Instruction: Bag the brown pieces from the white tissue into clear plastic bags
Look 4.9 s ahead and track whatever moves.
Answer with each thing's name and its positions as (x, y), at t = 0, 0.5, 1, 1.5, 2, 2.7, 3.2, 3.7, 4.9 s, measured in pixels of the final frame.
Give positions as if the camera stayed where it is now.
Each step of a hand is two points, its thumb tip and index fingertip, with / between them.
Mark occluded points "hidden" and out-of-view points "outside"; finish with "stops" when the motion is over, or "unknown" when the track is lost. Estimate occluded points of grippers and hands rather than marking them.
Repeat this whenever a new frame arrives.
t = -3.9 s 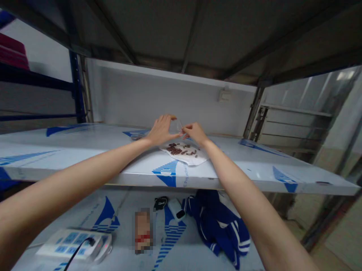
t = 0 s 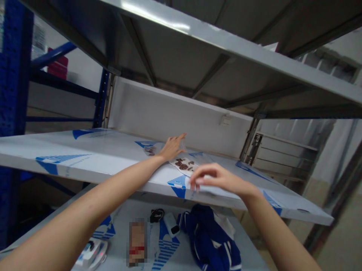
pinch of brown pieces: hidden hidden (186, 161) (190, 144) (188, 144) hidden hidden hidden hidden
pinch of brown pieces: hidden hidden hidden hidden hidden (182, 162) (183, 162) (187, 147) (186, 148)
left hand: (184, 149)/(186, 134) (182, 148)/(183, 134) (185, 151)/(183, 132) (189, 154)/(186, 133) (190, 153)/(187, 134) (182, 146)/(180, 131) (185, 148)/(182, 133) (189, 155)/(188, 138) (185, 151)/(183, 135)
right hand: (192, 186)/(184, 189) (184, 165)/(183, 165) (187, 161)/(185, 161) (190, 144)/(190, 143) (189, 145)/(186, 145) (182, 162)/(180, 160) (183, 163)/(182, 162) (187, 148)/(186, 146) (186, 149)/(185, 148)

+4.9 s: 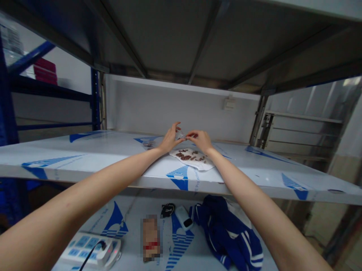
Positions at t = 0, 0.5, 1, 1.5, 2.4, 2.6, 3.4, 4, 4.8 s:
left hand: (185, 140)/(180, 123) (188, 143)/(187, 126) (182, 136)/(178, 119) (185, 139)/(181, 122) (183, 137)/(179, 120) (184, 138)/(180, 121) (188, 142)/(186, 124) (183, 130)/(181, 120) (181, 130)/(181, 126)
right hand: (186, 138)/(185, 137) (186, 135)/(184, 135) (184, 151)/(182, 150) (187, 135)/(187, 135) (184, 145)/(183, 145) (182, 153)/(180, 153) (185, 133)/(184, 134) (188, 133)/(188, 133) (190, 133)/(190, 132)

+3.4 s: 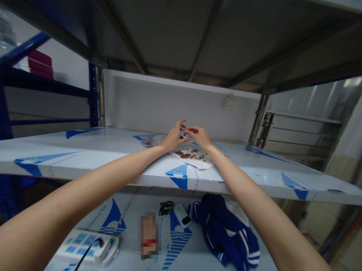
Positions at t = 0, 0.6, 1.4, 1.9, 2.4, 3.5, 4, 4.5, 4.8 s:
clear plastic bag: (183, 133) (184, 134) (185, 138) (186, 141) (189, 139) (149, 142) stops
left hand: (189, 140)/(186, 122) (183, 127)/(181, 118) (181, 128)/(181, 124) (182, 130)/(183, 131) (190, 129)/(190, 134) (155, 129)/(151, 134) (158, 140)/(153, 131) (179, 157)/(178, 146) (180, 158)/(176, 150)
right hand: (185, 131)/(184, 132) (188, 131)/(188, 131) (190, 131)/(190, 130) (191, 131)/(191, 128) (191, 129)/(194, 125) outside/(240, 201) unknown

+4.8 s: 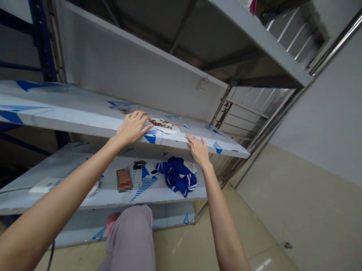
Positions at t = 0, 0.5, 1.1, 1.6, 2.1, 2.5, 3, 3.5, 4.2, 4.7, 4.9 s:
clear plastic bag: hidden hidden (178, 122) (174, 109) (154, 108) (154, 112) (157, 113) (157, 112) (158, 112) (156, 112) (155, 112)
left hand: (153, 124)/(151, 119) (151, 124)/(148, 123) (151, 118)/(152, 114) (158, 107)/(158, 104) (156, 108)/(156, 111) (156, 111)/(154, 113) (154, 109)/(152, 112) (159, 119)/(161, 106) (157, 116)/(159, 107) stops
right hand: (190, 142)/(186, 135) (179, 127)/(175, 129) (176, 122)/(176, 120) (175, 104)/(174, 105) (157, 104)/(153, 108) (155, 108)/(154, 111) (162, 113)/(161, 116) (161, 111)/(161, 114) (165, 108)/(164, 114) (168, 123)/(170, 123) (168, 123)/(170, 123)

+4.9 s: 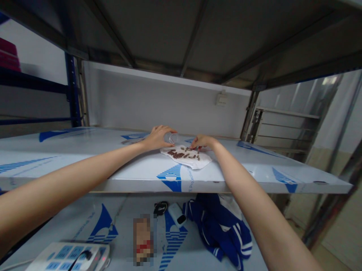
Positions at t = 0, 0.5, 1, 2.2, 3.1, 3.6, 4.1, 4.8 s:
pinch of brown pieces: (191, 148) (181, 132) (179, 130) (180, 129) (175, 135) hidden hidden hidden
pinch of brown pieces: hidden hidden hidden hidden hidden hidden (176, 153) (179, 138)
left hand: (174, 145)/(176, 133) (177, 144)/(178, 133) (177, 143)/(177, 131) (175, 141)/(175, 132) (173, 142)/(172, 133) (171, 138)/(170, 129) (171, 139)/(170, 130) (173, 140)/(172, 131)
right hand: (190, 150)/(193, 149) (182, 131)/(181, 131) (180, 130)/(180, 130) (179, 130)/(178, 130) (176, 136)/(176, 136) (176, 148)/(175, 148) (177, 152)/(176, 153) (177, 140)/(178, 142)

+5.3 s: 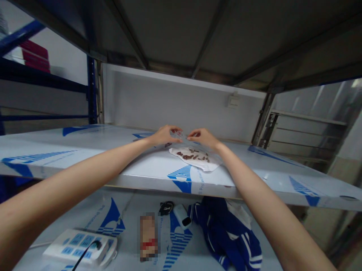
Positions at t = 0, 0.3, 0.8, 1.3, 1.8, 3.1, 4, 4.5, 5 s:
clear plastic bag: (180, 138) (181, 138) (179, 139) (181, 138) (188, 134) (184, 141) (162, 142) hidden hidden
clear plastic bag: hidden hidden hidden hidden hidden hidden (206, 145) (188, 129) (189, 134)
left hand: (183, 141)/(182, 132) (185, 142)/(185, 133) (182, 130)/(182, 127) (181, 124)/(180, 127) (181, 124)/(181, 127) (186, 130)/(184, 134) (172, 137)/(165, 138) (191, 140)/(185, 139) (187, 132)/(185, 135)
right hand: (187, 139)/(187, 140) (185, 134)/(184, 136) (187, 135)/(188, 136) (189, 131)/(189, 129) (193, 125)/(194, 118) (188, 131)/(187, 131) (207, 148)/(205, 149) (189, 126)/(187, 129) (190, 123)/(184, 126)

